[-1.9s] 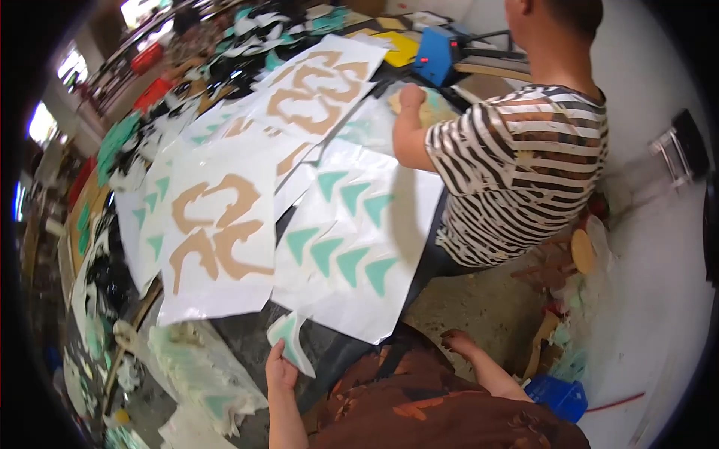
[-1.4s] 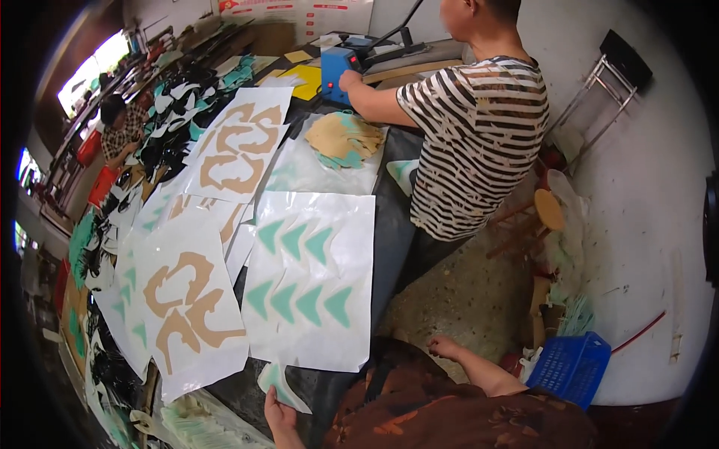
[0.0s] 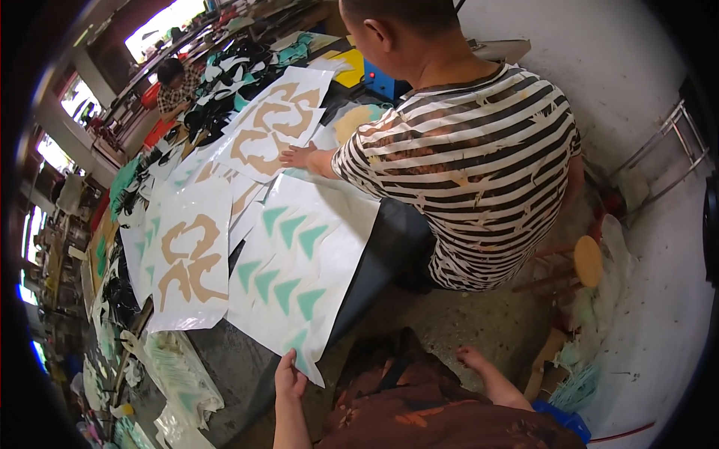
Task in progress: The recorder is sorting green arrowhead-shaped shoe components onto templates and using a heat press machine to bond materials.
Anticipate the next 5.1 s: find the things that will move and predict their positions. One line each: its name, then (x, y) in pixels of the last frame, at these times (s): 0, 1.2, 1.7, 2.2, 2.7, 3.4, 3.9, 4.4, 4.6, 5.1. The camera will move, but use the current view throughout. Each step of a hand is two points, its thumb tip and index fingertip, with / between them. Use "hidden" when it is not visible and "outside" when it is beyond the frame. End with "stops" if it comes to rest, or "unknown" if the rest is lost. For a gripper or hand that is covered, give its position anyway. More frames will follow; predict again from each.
green arrowhead piece with translucent backing: (298, 346) (264, 342) (285, 323) (290, 319) (283, 329) (265, 343) (264, 330) (259, 333) (260, 331) (257, 338)
left hand: (291, 351)/(297, 343) (260, 349)/(266, 340) (279, 328)/(285, 320) (286, 329)/(291, 320) (278, 334)/(285, 326) (261, 349)/(266, 341) (259, 337)/(266, 330) (255, 339)/(261, 334) stops
right hand: (456, 355)/(457, 358) (424, 324)/(425, 322) (445, 312)/(447, 313) (449, 307)/(451, 313) (334, 217)/(310, 242) (438, 322)/(436, 321) (344, 308)/(338, 296) (330, 299)/(309, 300) (336, 323)/(331, 311) (348, 331)/(336, 328)

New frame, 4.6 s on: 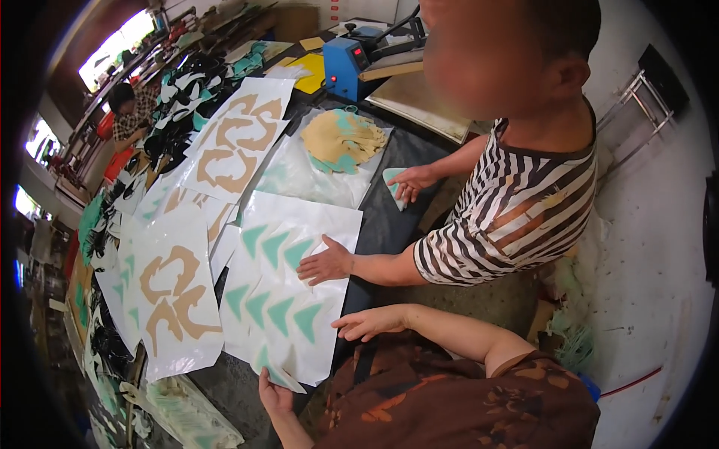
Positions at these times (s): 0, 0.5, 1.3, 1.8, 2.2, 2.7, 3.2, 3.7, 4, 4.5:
green arrowhead piece with translucent backing: (264, 360) (263, 367) (260, 355) (263, 350) (273, 343) (297, 338) (316, 318) (327, 316) (319, 301) (292, 308)
left hand: (263, 369)/(268, 360) (263, 375)/(267, 365) (259, 365)/(264, 359) (259, 359)/(266, 350) (261, 354)/(266, 337) (291, 345)/(295, 334) (302, 329)/(310, 316) (326, 330)/(325, 318) (305, 327)/(299, 319) (291, 321)/(291, 309)
right hand: (346, 339)/(335, 328) (363, 346)/(348, 345) (443, 361)/(447, 359) (419, 334)/(416, 333) (315, 278)/(301, 279) (319, 328)/(295, 311) (358, 306)/(324, 292) (350, 299)/(344, 298) (345, 289)/(340, 289) (329, 323)/(318, 320)

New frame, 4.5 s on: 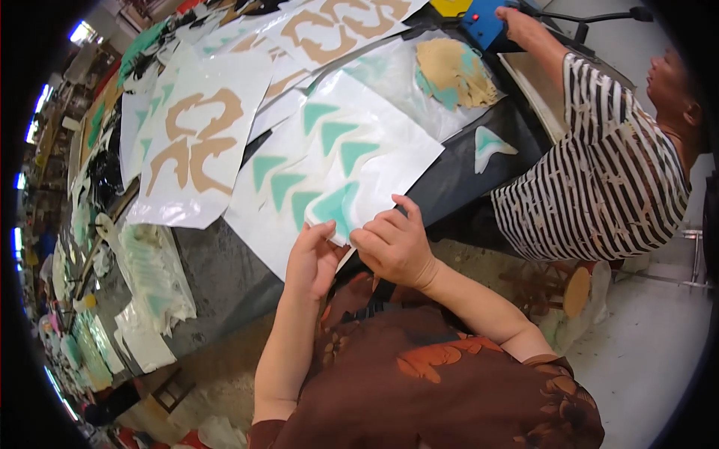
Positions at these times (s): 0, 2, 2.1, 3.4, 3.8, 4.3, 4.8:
green arrowhead piece with translucent backing: (334, 208) (316, 259) (313, 252) hidden (308, 236) (298, 212) (283, 138)
green arrowhead piece with translucent backing: (316, 113) (316, 113) (316, 113) (316, 113) (313, 115) (314, 113) (320, 90)
left hand: (323, 221)/(329, 208) (295, 238)/(305, 223) (285, 240)/(301, 225) unknown
right hand: (365, 245)/(358, 237) (334, 231)/(329, 233) (332, 226)/(328, 227) (318, 106)/(319, 104) (317, 105)/(317, 106) (310, 107)/(313, 106) (325, 78)/(328, 79)

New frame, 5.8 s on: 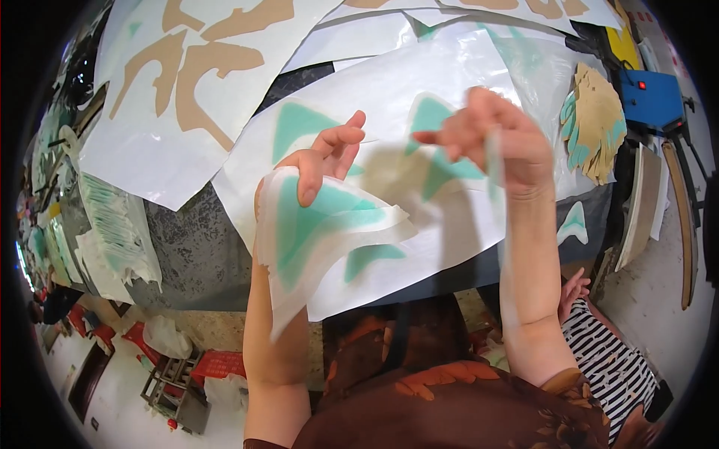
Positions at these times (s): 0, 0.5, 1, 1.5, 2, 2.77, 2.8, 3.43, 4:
green arrowhead piece with translucent backing: (315, 213) (330, 172) (359, 186) (359, 186) (303, 239) (410, 237) (415, 235) (444, 227) (471, 232)
green arrowhead piece with translucent backing: (495, 174) (504, 179) (411, 206) (427, 197) (469, 222) (484, 231) stops
left hand: (285, 176)/(300, 205) (307, 170)/(319, 164) (339, 179)/(356, 170) (339, 186)/(353, 172) (287, 227)/(286, 228) (395, 235)/(402, 217) (402, 237)/(408, 218) (437, 245)/(434, 214) (461, 287)/(476, 256)
right hand: (491, 145)/(484, 136) (511, 126)/(495, 115) (421, 165)/(420, 161) (442, 171)/(437, 160) (501, 230)/(509, 235) (475, 227)/(471, 212) (470, 229)/(465, 214) (474, 230)/(479, 224) (488, 242)/(473, 219)

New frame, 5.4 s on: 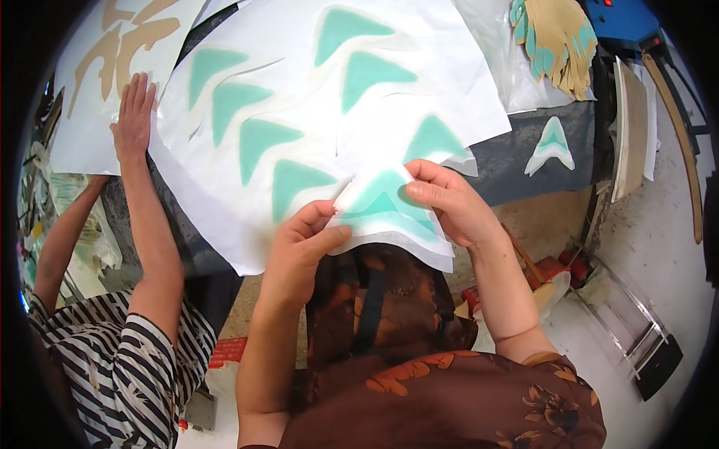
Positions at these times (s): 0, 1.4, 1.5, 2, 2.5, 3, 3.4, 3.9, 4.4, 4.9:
green arrowhead piece with translucent backing: (385, 202) (371, 274) (372, 271) (387, 246) (407, 220) (404, 225) (402, 240) (415, 228) (422, 208) (427, 156)
left hand: (346, 232)/(347, 208) (359, 301)/(357, 253) (364, 299)/(359, 253) (388, 267)/(377, 224) (403, 242)/(392, 201) (392, 245)/(385, 202) (384, 262)/(389, 216) (374, 244)/(364, 191) (385, 242)/(381, 199) (341, 208)/(322, 185)
right hand: (409, 178)/(394, 179) (412, 254)/(407, 242) (411, 252)/(408, 244) (426, 220)/(431, 212) (443, 210)/(447, 204) (458, 209)/(446, 194) (454, 233)/(442, 230) (461, 217)/(454, 214) (463, 192)/(449, 165) (438, 135)/(432, 131)

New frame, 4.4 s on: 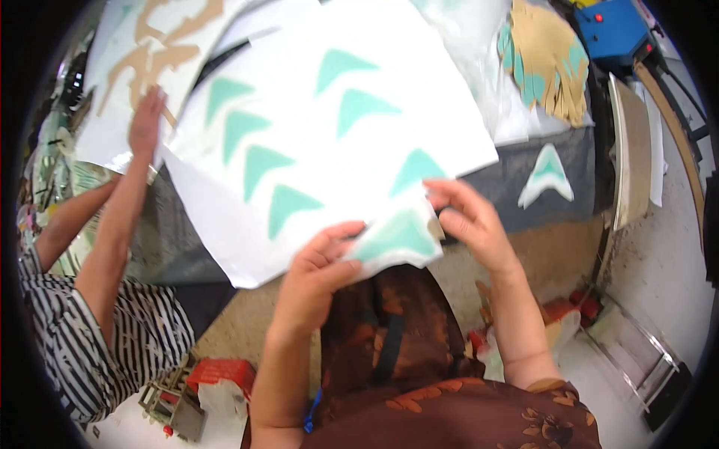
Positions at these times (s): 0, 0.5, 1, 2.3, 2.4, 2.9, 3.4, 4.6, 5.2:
green arrowhead piece with translucent backing: (399, 233) (409, 185) (428, 144) (414, 152) (413, 150) (411, 148) (412, 152) (412, 159) (415, 159)
left hand: (359, 265)/(360, 224) (327, 233)/(312, 210) (242, 265)/(222, 254) (249, 244)/(216, 228) (249, 243)/(215, 227) (248, 241)/(214, 223) (246, 239)/(214, 220) (241, 243)/(209, 221) (244, 237)/(210, 218)
right hand: (440, 218)/(429, 193) (419, 163)/(415, 160) (440, 121)/(437, 118) (409, 137)/(404, 103) (409, 136)/(403, 102) (407, 134)/(401, 100) stops

